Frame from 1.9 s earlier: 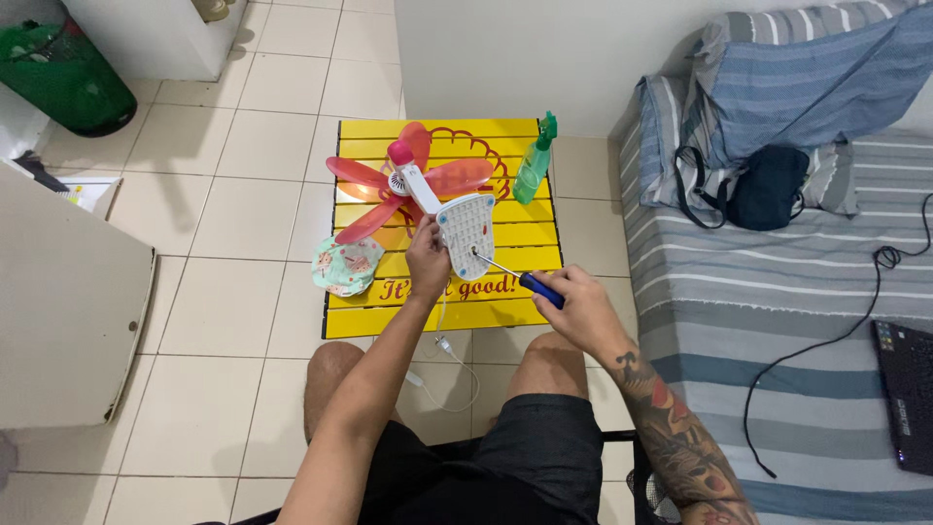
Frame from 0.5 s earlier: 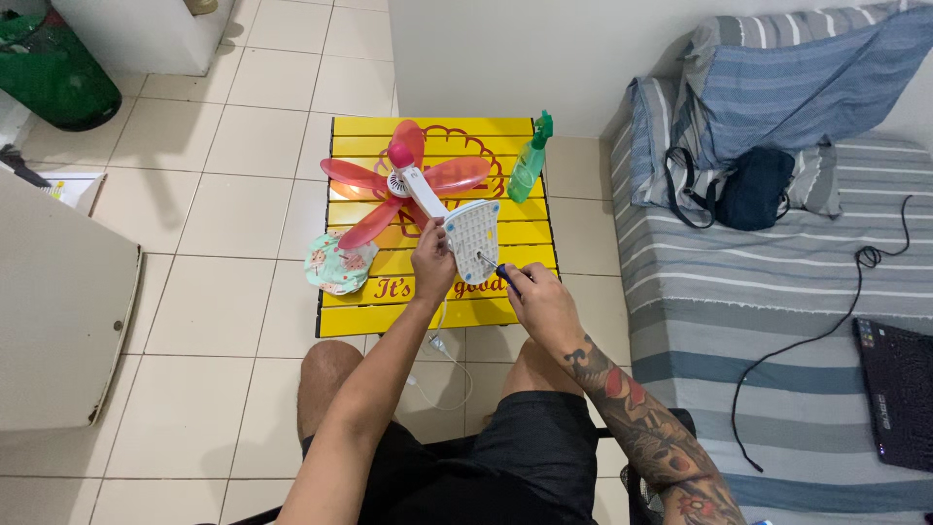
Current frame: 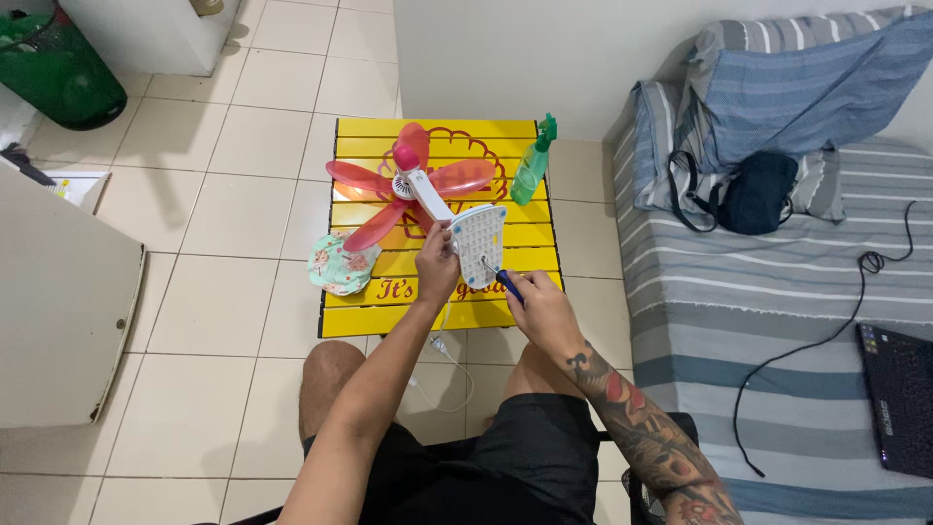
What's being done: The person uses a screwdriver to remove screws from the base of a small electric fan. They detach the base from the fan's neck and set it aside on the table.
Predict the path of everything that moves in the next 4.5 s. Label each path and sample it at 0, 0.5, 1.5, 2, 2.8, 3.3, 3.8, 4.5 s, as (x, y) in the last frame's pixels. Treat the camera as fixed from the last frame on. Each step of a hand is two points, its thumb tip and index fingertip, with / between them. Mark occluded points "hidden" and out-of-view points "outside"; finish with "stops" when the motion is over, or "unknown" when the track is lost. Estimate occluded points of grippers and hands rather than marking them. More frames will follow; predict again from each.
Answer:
white clip base of the fan: (478, 244) (478, 242) (475, 241) (477, 243) (476, 242) (493, 254) (507, 266) (487, 223)
blue-handled screwdriver: (504, 279) (504, 283) (505, 279) (505, 280) (505, 279) (526, 281) (540, 288) (528, 261)
left hand: (459, 247)/(454, 233) (459, 241)/(454, 231) (456, 246)/(454, 234) (460, 245)/(454, 236) (460, 246)/(454, 237) (471, 260)/(469, 241) (487, 268)/(485, 252) (461, 233)/(461, 204)
right hand: (508, 295)/(509, 272) (504, 300)/(511, 276) (510, 300)/(513, 273) (509, 298)/(511, 273) (510, 297)/(512, 272) (530, 291)/(532, 274) (546, 293)/(547, 280) (539, 274)/(537, 252)

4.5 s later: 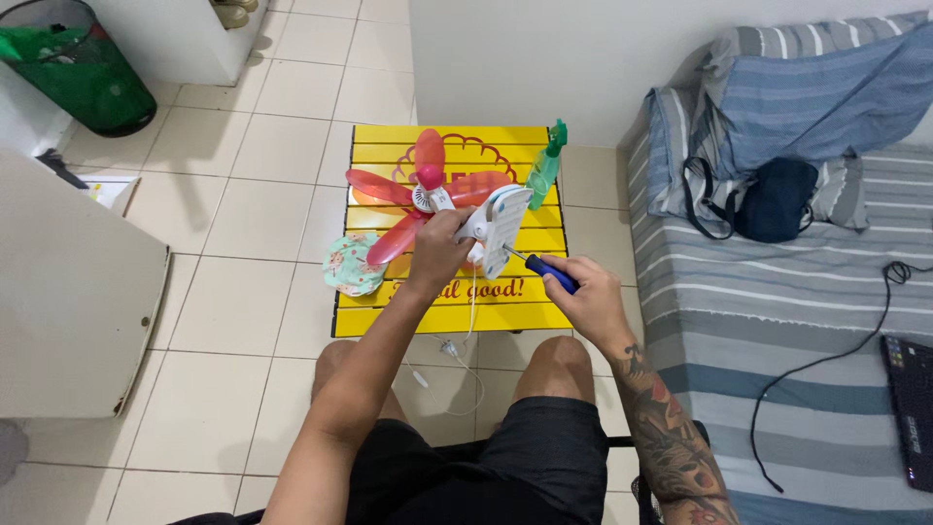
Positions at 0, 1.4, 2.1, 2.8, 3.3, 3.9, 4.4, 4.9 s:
white clip base of the fan: (499, 227) (474, 216) (473, 220) (464, 224) (465, 225) (468, 226) stops
blue-handled screwdriver: (538, 265) (512, 259) (515, 246) (509, 230) (512, 231) (515, 234) stops
left hand: (473, 237)/(473, 209) (447, 222)/(446, 195) (447, 229)/(450, 217) (438, 238)/(440, 234) (441, 239)/(442, 235) (446, 239)/(446, 236) stops
right hand: (548, 278)/(547, 257) (519, 274)/(521, 250) (526, 254)/(524, 235) (521, 231)/(516, 221) (523, 229)/(517, 223) (527, 234)/(519, 229) stops

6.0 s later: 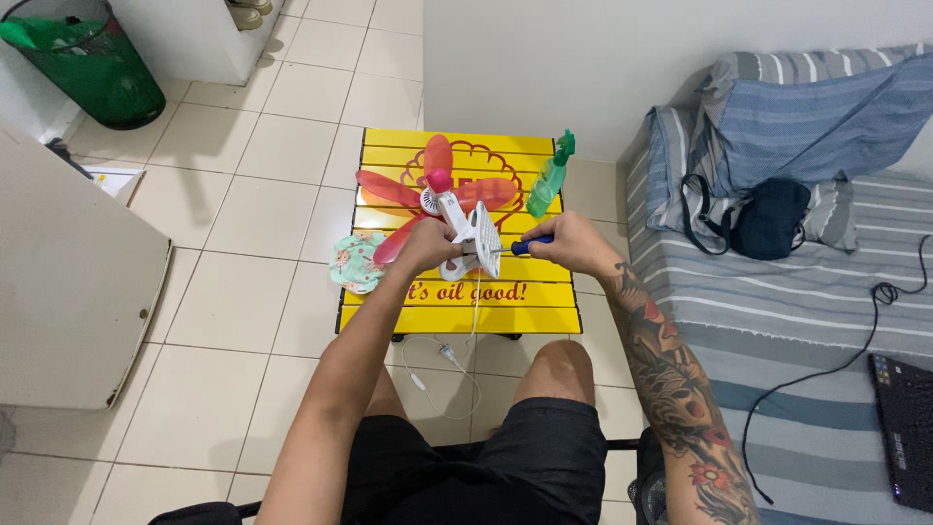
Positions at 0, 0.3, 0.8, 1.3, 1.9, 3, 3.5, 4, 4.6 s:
white clip base of the fan: (483, 241) (482, 240) (482, 238) (488, 247) (512, 266) (512, 290) (511, 293) (505, 287) (514, 292)
blue-handled screwdriver: (520, 248) (523, 248) (530, 253) (542, 262) (564, 283) (555, 312) (555, 315) (549, 311) (543, 307)
left hand: (458, 251)/(459, 249) (458, 248)/(460, 247) (464, 234)/(465, 241) (465, 234)/(474, 237) (484, 252)/(495, 258) (482, 295)/(490, 297) (483, 308)/(482, 291) (477, 306)/(478, 279) (482, 268)/(488, 269)
right hand: (534, 249)/(528, 239) (533, 250)/(528, 240) (543, 254)/(538, 246) (554, 265)/(547, 257) (575, 289)/(567, 279) (563, 326)/(561, 311) (563, 332)/(561, 311) (558, 326)/(555, 306) (546, 321)/(545, 301)

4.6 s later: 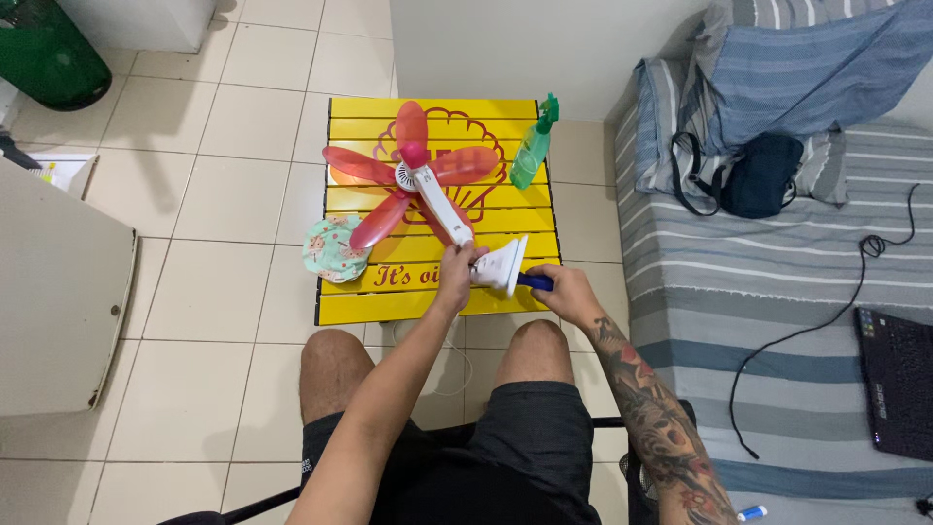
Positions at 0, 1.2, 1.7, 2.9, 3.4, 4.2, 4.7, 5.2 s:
white clip base of the fan: (501, 265) (517, 251) (510, 247) (504, 258) (510, 248) (477, 236) (482, 247) (466, 261)
blue-handled screwdriver: (531, 280) (551, 261) (553, 259) (516, 230) (540, 224) (530, 235) (529, 239) (504, 256)
small white plastic knob: hidden hidden hidden (476, 292) (474, 271) (444, 241) (439, 246) hidden
left hand: (467, 242)/(474, 243) (489, 288)/(487, 280) (479, 278)/(478, 274) (476, 289)/(481, 282) (471, 270)/(473, 266) (437, 235)/(437, 230) (432, 244)/(435, 241) (456, 259)/(452, 251)
right hand: (535, 294)/(533, 274) (558, 275)/(558, 255) (561, 274)/(561, 252) (505, 256)/(521, 240) (523, 241)/(535, 237) (504, 252)/(505, 244) (512, 257)/(508, 247) (497, 273)/(492, 260)

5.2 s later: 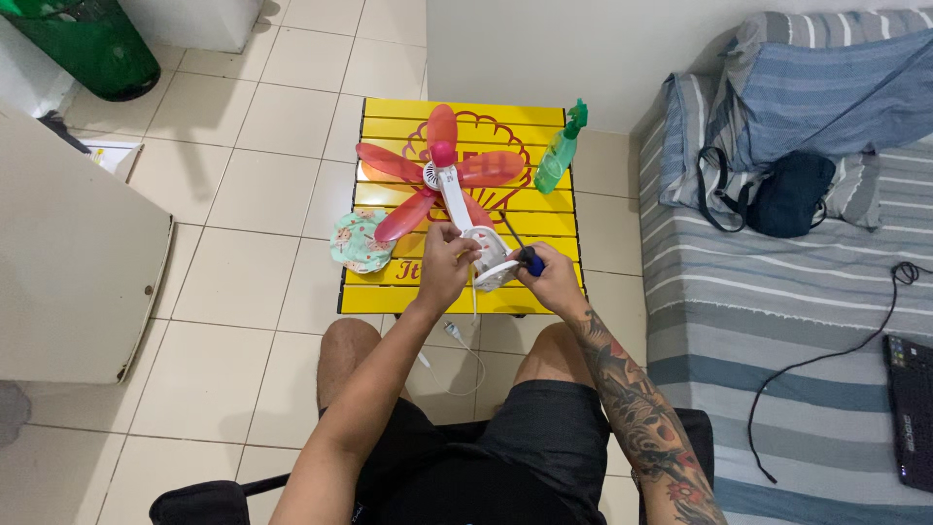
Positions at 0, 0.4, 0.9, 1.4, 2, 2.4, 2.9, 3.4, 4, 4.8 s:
blue-handled screwdriver: (526, 255) (519, 262) (523, 260) (526, 260) (538, 304) (530, 317) (505, 323) stops
left hand: (478, 256)/(474, 247) (482, 257)/(480, 249) (482, 263)/(467, 246) (477, 261)/(469, 256) (461, 242)/(457, 240) (467, 252)/(465, 248) (473, 263)/(472, 258) (470, 260)/(467, 259) (473, 258)/(472, 254) (470, 268)/(472, 257)
right hand: (518, 271)/(513, 258) (509, 277)/(505, 263) (511, 280)/(507, 269) (513, 279)/(519, 263) (541, 318)/(550, 302) (536, 332)/(543, 325) (507, 342)/(514, 330) (499, 339)/(508, 326) stops

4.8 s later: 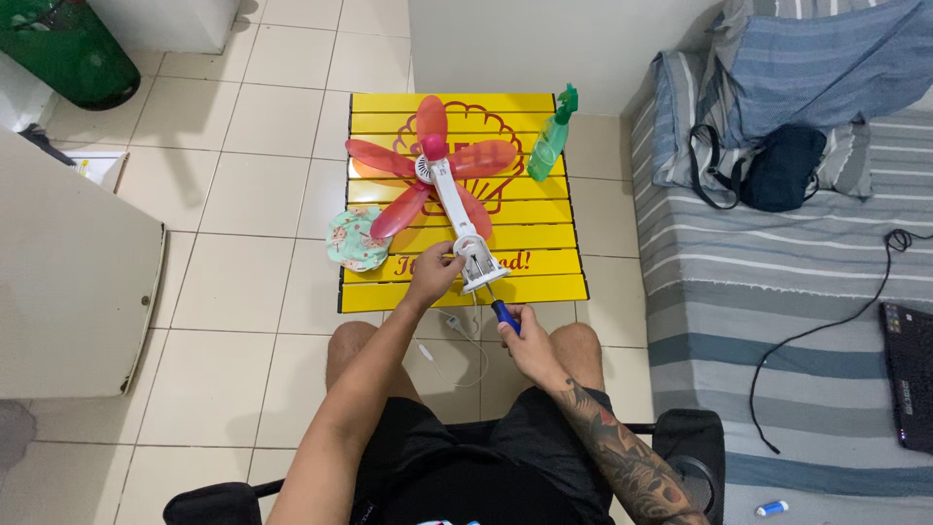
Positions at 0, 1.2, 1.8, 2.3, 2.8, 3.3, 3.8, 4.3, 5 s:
white clip base of the fan: (478, 262) (499, 257) (505, 251) (509, 250) (510, 248) (514, 247) (517, 248) (524, 251) (538, 250)
blue-handled screwdriver: (500, 309) (537, 290) (547, 279) (547, 279) (550, 279) (552, 274) (555, 272) (560, 275) (573, 280)
left hand: (463, 258)/(465, 247) (447, 235)/(465, 240) (469, 226)/(481, 234) (475, 227)/(486, 232) (478, 227)/(486, 230) (481, 227)/(484, 229) (483, 228)/(482, 229) (488, 219)/(486, 221) (496, 219)/(492, 217)
right hand: (501, 324)/(507, 311) (543, 302)/(544, 291) (556, 291)/(553, 279) (557, 292)/(552, 279) (560, 290)/(555, 277) (566, 279)/(561, 269) (563, 281)/(559, 271) (570, 283)/(564, 274) (577, 281)/(569, 270)

